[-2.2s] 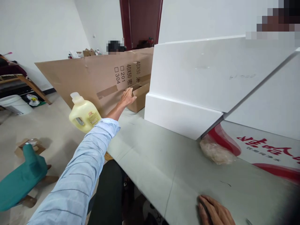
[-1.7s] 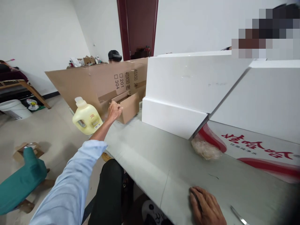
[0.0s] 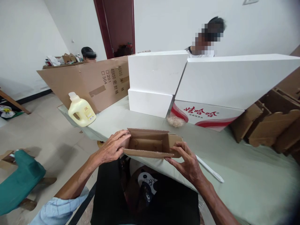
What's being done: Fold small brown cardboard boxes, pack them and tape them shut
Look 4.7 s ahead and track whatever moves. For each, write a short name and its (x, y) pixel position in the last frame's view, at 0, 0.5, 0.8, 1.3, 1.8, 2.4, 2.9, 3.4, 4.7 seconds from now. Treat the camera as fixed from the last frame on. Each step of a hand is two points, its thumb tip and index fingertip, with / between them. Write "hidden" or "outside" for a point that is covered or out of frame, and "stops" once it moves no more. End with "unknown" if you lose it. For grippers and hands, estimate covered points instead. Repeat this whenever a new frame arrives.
small brown cardboard box: (149, 144) (150, 150) (150, 146) (147, 142) (155, 156) (158, 154) (153, 156) (158, 159) (152, 148)
white utility knife: (209, 169) (209, 169) (209, 169) (209, 169) hidden hidden hidden hidden (169, 151)
left hand: (120, 147)/(132, 136) (121, 151)/(129, 141) (121, 150)/(128, 140) (120, 153)/(128, 139) (121, 152)/(129, 140) (130, 164)/(141, 160) (127, 163)/(143, 148) (132, 158)/(145, 143) (141, 162)/(140, 147)
right hand: (168, 155)/(170, 150) (168, 163)/(170, 158) (168, 159)/(169, 155) (167, 152)/(166, 155) (175, 141)/(176, 148) (171, 143)/(173, 147) (170, 144)/(174, 149) (173, 141)/(176, 148) (172, 154)/(167, 152)

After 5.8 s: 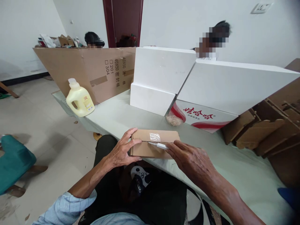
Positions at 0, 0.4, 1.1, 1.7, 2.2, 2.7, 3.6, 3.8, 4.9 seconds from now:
small brown cardboard box: (152, 144) (153, 144) (154, 140) (153, 146) (153, 148) (154, 148) (152, 147) (153, 147) (152, 153)
white utility knife: (163, 146) (163, 145) (187, 157) (194, 165) stops
left hand: (140, 157)/(141, 142) (140, 156)/(141, 143) (138, 148)/(137, 134) (145, 150)/(148, 134) (147, 160)/(151, 136) (147, 156)/(151, 136) (148, 148)/(148, 138) (151, 145)/(153, 140) (150, 139)/(148, 138)
right hand: (176, 148)/(170, 151) (178, 149)/(170, 151) (189, 155)/(187, 156) (164, 153)/(165, 146) (162, 156)/(164, 146) (172, 152)/(178, 145) (171, 147)/(172, 145) (170, 147)/(170, 146) (153, 137)/(152, 144)

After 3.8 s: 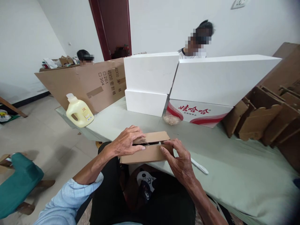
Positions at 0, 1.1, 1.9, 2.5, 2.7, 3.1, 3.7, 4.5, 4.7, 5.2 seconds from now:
small brown cardboard box: (146, 148) (145, 154) (148, 153) (148, 156) (148, 156) (149, 154) (146, 153) (143, 162) (144, 163) (142, 167)
small piece of clear tape: hidden (143, 138) (157, 130) (185, 121) hidden hidden hidden hidden hidden hidden
left hand: (144, 146)/(146, 141) (142, 140)/(140, 140) (139, 159)/(140, 143) (137, 159)/(139, 144) (136, 158)/(139, 143) (138, 158)/(140, 143) (135, 150)/(138, 142) (135, 154)/(139, 151) (134, 153)/(137, 155) (129, 152)/(129, 156)
right hand: (163, 146)/(163, 145) (146, 139)/(146, 145) (156, 130)/(161, 138) (184, 120)/(182, 121) (180, 118)/(177, 120) (171, 122)/(170, 121) (169, 126)/(167, 121) (162, 158)/(159, 145) (162, 158)/(159, 146) (162, 161)/(159, 149)

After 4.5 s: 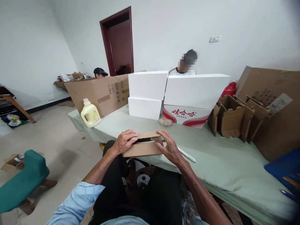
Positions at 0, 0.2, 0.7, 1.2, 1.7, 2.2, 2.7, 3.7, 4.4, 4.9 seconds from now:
small brown cardboard box: (143, 145) (144, 146) (142, 148) (146, 146) (151, 136) (148, 138) (145, 138) (149, 146) (148, 143) (148, 142)
left hand: (137, 138)/(140, 138) (136, 137)/(139, 140) (133, 135)/(132, 140) (148, 145)/(142, 136) (152, 133)/(146, 121) (149, 135)/(148, 123) (152, 138)/(149, 126) (138, 150)/(146, 138) (133, 145)/(146, 134) (134, 145)/(146, 133)
right hand: (157, 142)/(155, 132) (157, 142)/(155, 133) (157, 144)/(155, 136) (157, 142)/(155, 134) (159, 131)/(158, 122) (150, 135)/(150, 137) (153, 136)/(152, 141) (181, 133)/(179, 138) (169, 122)/(171, 121) (164, 128)/(165, 125)

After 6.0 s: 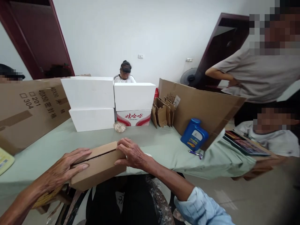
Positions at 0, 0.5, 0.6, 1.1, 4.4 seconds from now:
small brown cardboard box: (98, 166) (98, 167) (98, 166) (101, 163) (159, 116)
left hand: (86, 163)/(92, 151) (80, 157)/(87, 152) (79, 155)/(86, 150) (80, 171)/(89, 157) (98, 166)/(96, 161)
right hand: (112, 164)/(117, 152) (116, 165)/(119, 162) (116, 165)/(117, 162) (118, 164)/(114, 154) (165, 130)/(167, 128)

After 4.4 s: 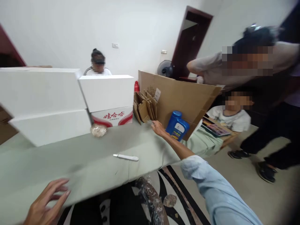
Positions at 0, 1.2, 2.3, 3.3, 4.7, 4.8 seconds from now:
crumpled ball of clear tape: (98, 131) (98, 131) (98, 131) (102, 149) (98, 149) (98, 149)
left hand: (67, 193)/(66, 185) outside (92, 152)/(93, 144) (97, 139)/(92, 138) (97, 134)/(94, 144) (95, 133)/(93, 145)
right hand: (149, 125)/(151, 123) (129, 153)/(130, 150) (120, 146)/(119, 143) (104, 140)/(104, 140) (100, 137)/(101, 143) (100, 137)/(100, 144)

